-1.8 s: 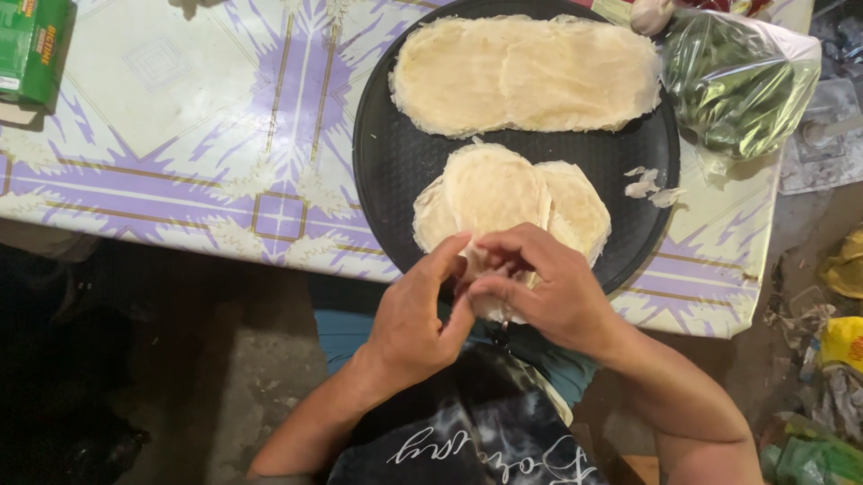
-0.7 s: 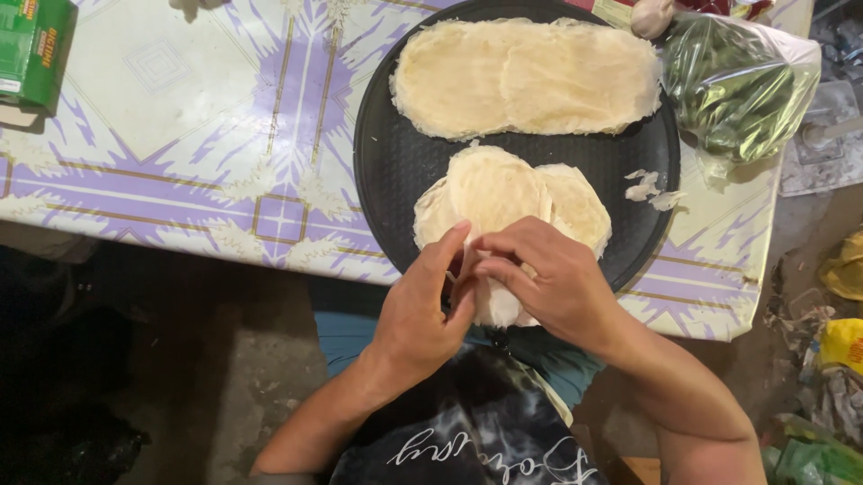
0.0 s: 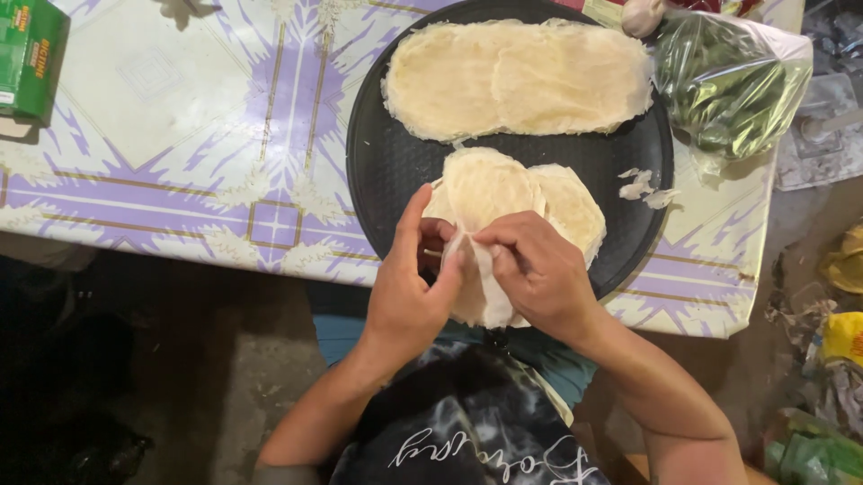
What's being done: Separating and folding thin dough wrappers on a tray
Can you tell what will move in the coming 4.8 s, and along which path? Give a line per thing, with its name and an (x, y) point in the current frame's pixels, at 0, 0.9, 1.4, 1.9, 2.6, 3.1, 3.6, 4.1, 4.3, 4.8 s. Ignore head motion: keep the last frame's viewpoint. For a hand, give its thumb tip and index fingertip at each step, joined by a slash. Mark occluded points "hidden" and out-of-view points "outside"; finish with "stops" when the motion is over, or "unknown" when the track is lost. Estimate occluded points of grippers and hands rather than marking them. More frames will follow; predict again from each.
small stack of dough wrappers: (488, 202) (502, 198) (509, 197) (506, 198) (526, 207) (519, 211) (520, 217) (509, 223) (507, 223) (496, 183)
thin translucent dough wrapper: (483, 278) (491, 277) (499, 276) (510, 260) (530, 263) (536, 258) (545, 239) (556, 221) (577, 210) (634, 177)
left hand: (459, 256)/(422, 190) (471, 254)/(468, 203) (475, 263)/(484, 211) (490, 222)/(479, 182) (507, 235)/(527, 201) (528, 223)/(519, 167) (513, 204)/(518, 185) (500, 185)/(509, 179) (491, 183)/(500, 177) (439, 172)/(439, 187)
right hand: (490, 237)/(480, 236) (499, 228)/(498, 227) (492, 233)/(508, 217) (521, 213)/(523, 207) (534, 220)/(554, 179) (557, 200)/(559, 193) (548, 211)/(560, 172) (600, 184)/(601, 182) (631, 181)/(627, 178) (724, 160)/(682, 141)

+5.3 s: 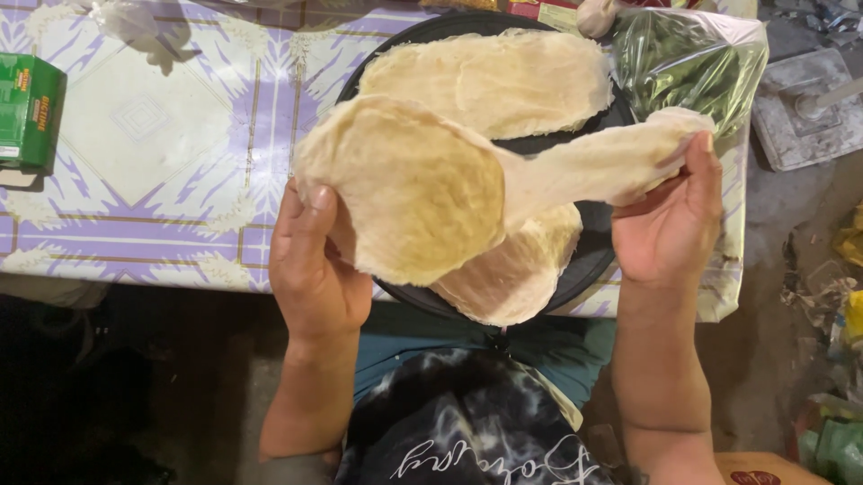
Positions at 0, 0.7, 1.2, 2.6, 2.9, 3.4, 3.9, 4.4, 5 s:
small stack of dough wrappers: (405, 187) (446, 189) (457, 163) (359, 160) (382, 215) (412, 205) stops
thin translucent dough wrapper: (600, 164) (502, 239) (485, 247) (488, 222) (503, 214) (501, 202) (497, 167) (495, 171) (446, 137)
small torn dough scrap: hidden hidden hidden hidden hidden hidden (629, 133) (615, 179) (615, 179)
left hand: (323, 193)/(336, 160) (449, 215)/(440, 152) (449, 203)/(449, 172) (344, 179)/(352, 161) (380, 198)/(384, 200) (499, 227)/(509, 154) (505, 153)/(513, 170) (525, 127)/(526, 155) (505, 66)/(515, 83)
right hand: (701, 139)/(689, 129) (514, 213)/(519, 193) (488, 254)/(498, 220) (476, 180)/(476, 177) (525, 160)/(522, 160) (558, 130)/(549, 147) (645, 99)/(632, 109) (643, 167)/(663, 119) (584, 163)/(566, 143)

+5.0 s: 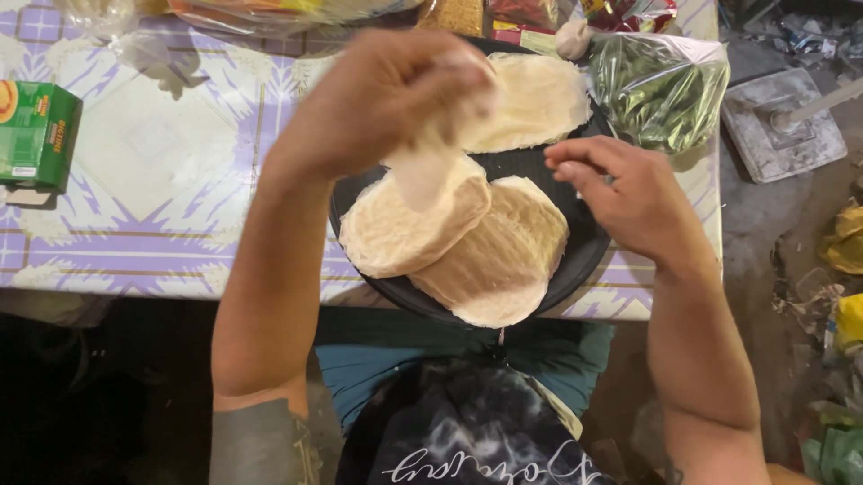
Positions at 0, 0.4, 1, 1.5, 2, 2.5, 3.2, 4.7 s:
small stack of dough wrappers: (414, 218) (414, 218) (414, 218) (414, 218) (414, 218) (414, 218) (382, 184) (436, 175)
thin translucent dough wrapper: (434, 145) (464, 180) (473, 142) (485, 60) (435, 100) stops
left hand: (483, 81)/(493, 97) (503, 88)/(517, 103) (428, 71)/(433, 101) (421, 6)/(436, 11) (379, 159)/(385, 149) (405, 260)/(383, 217) (420, 266)/(415, 225) (451, 249)/(469, 232)
right hand: (562, 170)/(546, 152) (491, 217)/(475, 191) (540, 147)/(531, 135) (557, 35)/(547, 22) (520, 124)/(505, 115) (446, 180)/(452, 170) (469, 160)/(474, 154) (488, 282)/(486, 253)

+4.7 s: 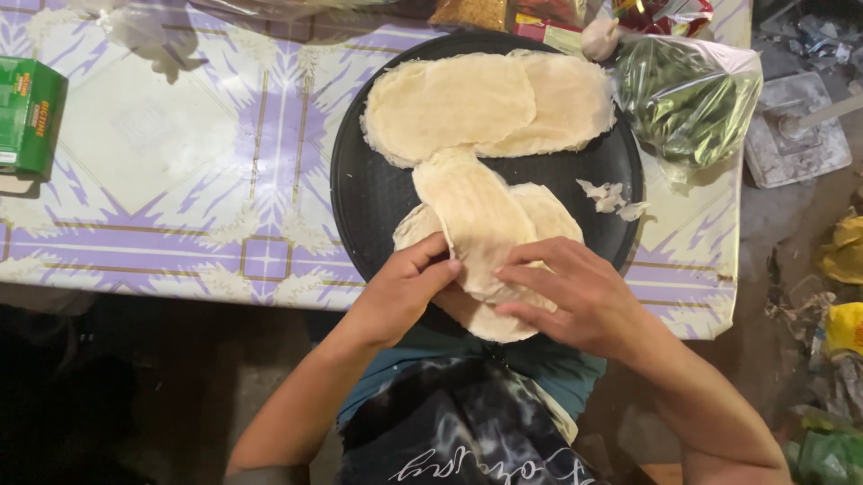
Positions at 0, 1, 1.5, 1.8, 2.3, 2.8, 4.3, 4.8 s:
left hand: (461, 262)/(481, 245) (467, 285)/(467, 250) (471, 289)/(475, 254) (472, 289)/(473, 255) (473, 292)/(473, 259) (479, 290)/(462, 255) (464, 295)/(451, 221) (485, 257)/(450, 187)
right hand: (500, 302)/(500, 271) (475, 291)/(488, 278) (492, 279)/(495, 279) (500, 272)/(495, 272) (482, 277)/(490, 257) (475, 255)/(471, 247) (461, 244)/(476, 219) (483, 220)/(479, 214)

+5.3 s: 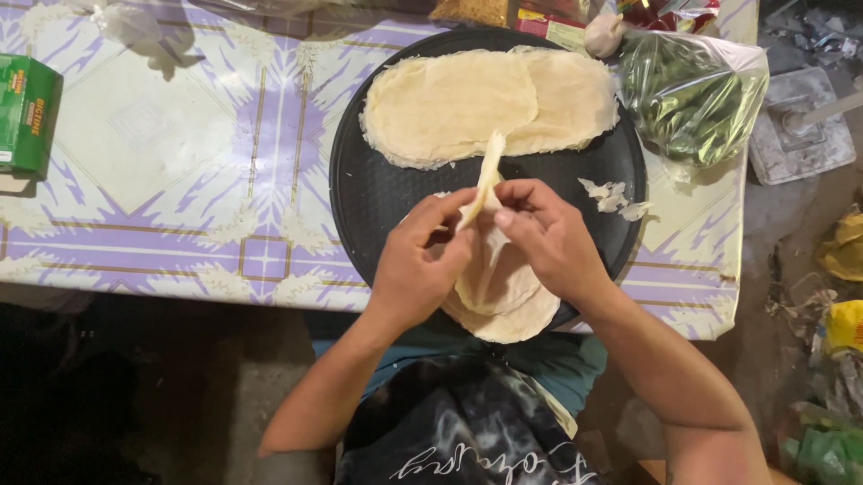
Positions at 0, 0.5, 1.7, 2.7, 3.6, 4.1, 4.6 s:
small stack of dough wrappers: (483, 218) (491, 225) (481, 226) (480, 215) (486, 209) (483, 205) (461, 152)
thin translucent dough wrapper: (496, 259) (512, 254) (509, 232) (510, 207) (520, 221) (525, 191) (553, 148)
left hand: (471, 234)/(473, 188) (470, 237)/(478, 199) (502, 163)/(505, 151) (474, 152)/(477, 148) (498, 174)/(497, 157) (503, 175)/(494, 136) (427, 102)/(440, 105)
right hand: (495, 212)/(491, 194) (514, 202)/(522, 195) (523, 161)/(529, 158) (524, 162)/(531, 157) (513, 184)/(537, 139) (528, 161)/(542, 151) (603, 133)/(599, 127)

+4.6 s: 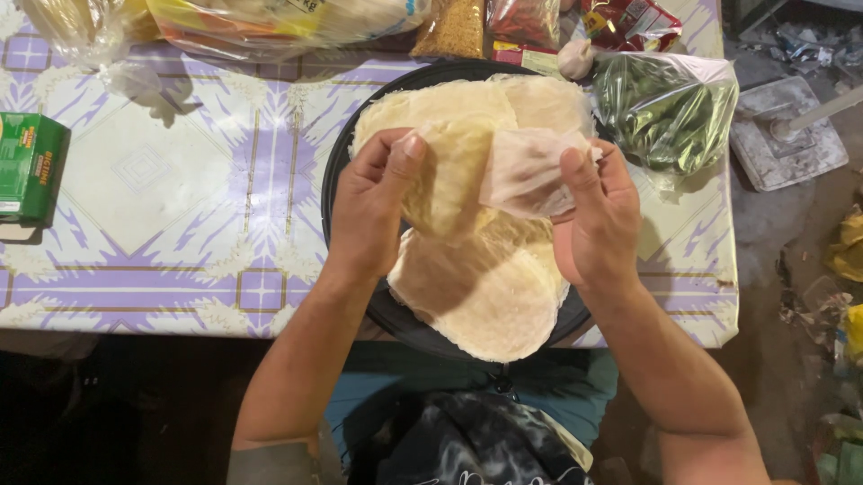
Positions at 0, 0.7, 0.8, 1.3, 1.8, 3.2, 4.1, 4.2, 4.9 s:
small stack of dough wrappers: (445, 181) (398, 156) (381, 149) (358, 218) (463, 259) stops
thin translucent dough wrapper: (534, 171) (559, 149) (554, 142) (625, 146) (547, 185) (520, 122) (498, 122) stops
left hand: (409, 136)/(422, 138) (301, 126)/(322, 108) (271, 113)/(294, 84) (318, 160)/(340, 180) (487, 203)/(461, 153) (478, 151)/(492, 133) (444, 165)/(433, 174) (442, 165)/(431, 171) (436, 169)/(427, 176)
right hand: (579, 154)/(576, 149) (659, 127)/(633, 126) (663, 124)/(638, 123) (675, 108)/(653, 105) (580, 139)/(572, 133) (576, 131)/(574, 114) (480, 238)/(480, 208) (477, 240)/(476, 206) (483, 336)/(498, 336)

